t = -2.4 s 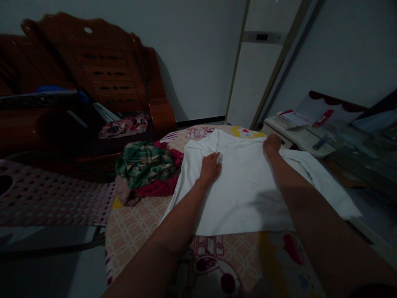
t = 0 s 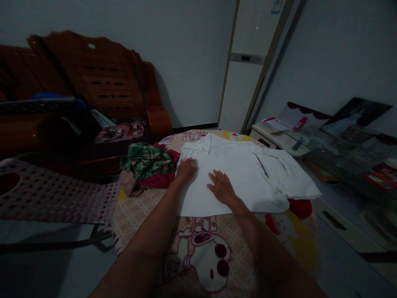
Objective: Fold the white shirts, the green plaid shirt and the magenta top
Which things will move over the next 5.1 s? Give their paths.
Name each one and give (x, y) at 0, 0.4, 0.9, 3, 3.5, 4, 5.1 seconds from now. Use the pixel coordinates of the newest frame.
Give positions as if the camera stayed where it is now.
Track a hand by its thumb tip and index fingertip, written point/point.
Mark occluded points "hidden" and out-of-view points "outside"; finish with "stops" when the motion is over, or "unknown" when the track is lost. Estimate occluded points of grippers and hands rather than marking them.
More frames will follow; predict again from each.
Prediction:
left hand: (195, 167)/(196, 160) (182, 168)/(182, 158) (184, 175)/(190, 175) (206, 129)/(208, 126) (210, 145)/(215, 141) (212, 154)/(212, 148) (221, 146)/(220, 140)
right hand: (208, 184)/(208, 174) (209, 185)/(208, 175) (210, 184)/(209, 176) (215, 184)/(209, 177) (222, 184)/(217, 179) (222, 184)/(217, 180) (225, 194)/(218, 184)

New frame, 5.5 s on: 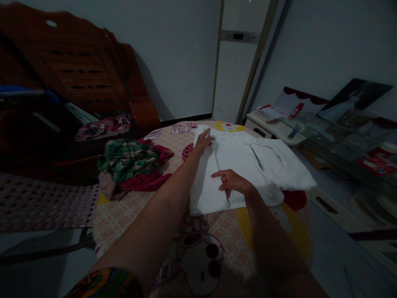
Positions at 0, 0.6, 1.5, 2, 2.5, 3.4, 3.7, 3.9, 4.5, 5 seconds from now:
left hand: (213, 136)/(210, 128) (194, 143)/(197, 139) (195, 142)/(199, 140) unknown
right hand: (219, 190)/(210, 178) (220, 190)/(211, 179) (221, 190)/(211, 180) (220, 190)/(211, 180) (220, 190)/(211, 179) (219, 191)/(211, 180) (221, 194)/(211, 181) (222, 194)/(214, 181) (221, 187)/(224, 185) (220, 189)/(224, 187)

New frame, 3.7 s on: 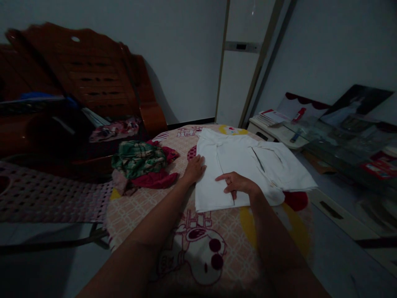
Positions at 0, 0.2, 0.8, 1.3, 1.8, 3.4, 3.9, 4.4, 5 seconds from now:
white shirt: (231, 164) (231, 164) (231, 163) (230, 164) (229, 164) (226, 165) stops
left hand: (204, 167)/(204, 158) (199, 164)/(198, 158) (206, 186)/(194, 191) (199, 188)/(193, 192) (226, 180)/(224, 168) (226, 182)/(228, 174) (227, 183)/(229, 174) (231, 190)/(237, 182) (244, 198)/(243, 201)
right hand: (224, 193)/(215, 181) (225, 193)/(217, 181) (224, 186)/(226, 185) (223, 189)/(226, 186) (246, 171)/(245, 170) (243, 152)/(243, 147) (239, 138)/(238, 141) (227, 141)/(226, 143) (244, 145)/(241, 142)

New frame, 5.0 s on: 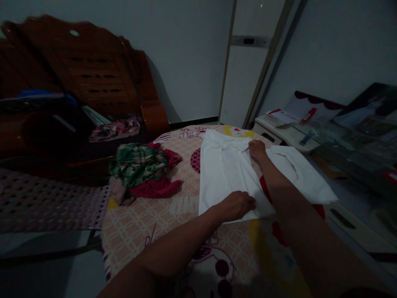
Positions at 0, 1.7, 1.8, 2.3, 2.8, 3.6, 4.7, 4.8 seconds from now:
left hand: (253, 210)/(251, 212) (245, 211)/(251, 214) (244, 211)/(250, 214) (243, 211)/(249, 215) (240, 210)/(248, 213) (220, 188)/(221, 189) (209, 194)/(200, 200) unknown
right hand: (252, 148)/(248, 145) (247, 161)/(247, 162) (248, 161)/(247, 162) (250, 174)/(249, 171) (257, 195)/(267, 201) (251, 195)/(250, 196) (221, 224)/(220, 213) (219, 224)/(217, 213)

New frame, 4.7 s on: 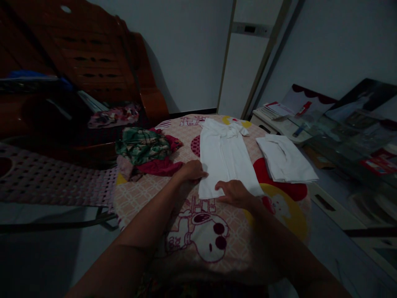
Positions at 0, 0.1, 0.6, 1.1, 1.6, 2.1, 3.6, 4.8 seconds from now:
right hand: (217, 199)/(216, 190) (215, 199)/(214, 191) (212, 193)/(214, 196) (209, 196)/(211, 198) (208, 196)/(211, 199) (209, 196)/(211, 200) (236, 174)/(232, 175) (246, 149)/(245, 148)

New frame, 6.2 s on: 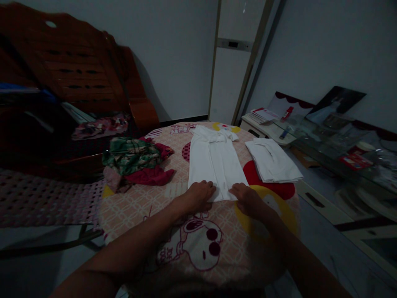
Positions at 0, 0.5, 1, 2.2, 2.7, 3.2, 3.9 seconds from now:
white shirt: (214, 160) (214, 156) (213, 148) (213, 180) (209, 185) stops
left hand: (210, 205)/(212, 197) (203, 183)/(208, 182) (203, 168)/(208, 160) (201, 175)/(199, 178) (185, 156)/(187, 156) (189, 155)/(188, 158) (184, 155)/(185, 152)
right hand: (240, 201)/(231, 196) (236, 181)/(231, 181) (227, 165)/(223, 162) (223, 198)/(224, 201) (212, 159)/(209, 158) (206, 163)/(206, 158) (210, 161)/(208, 156)

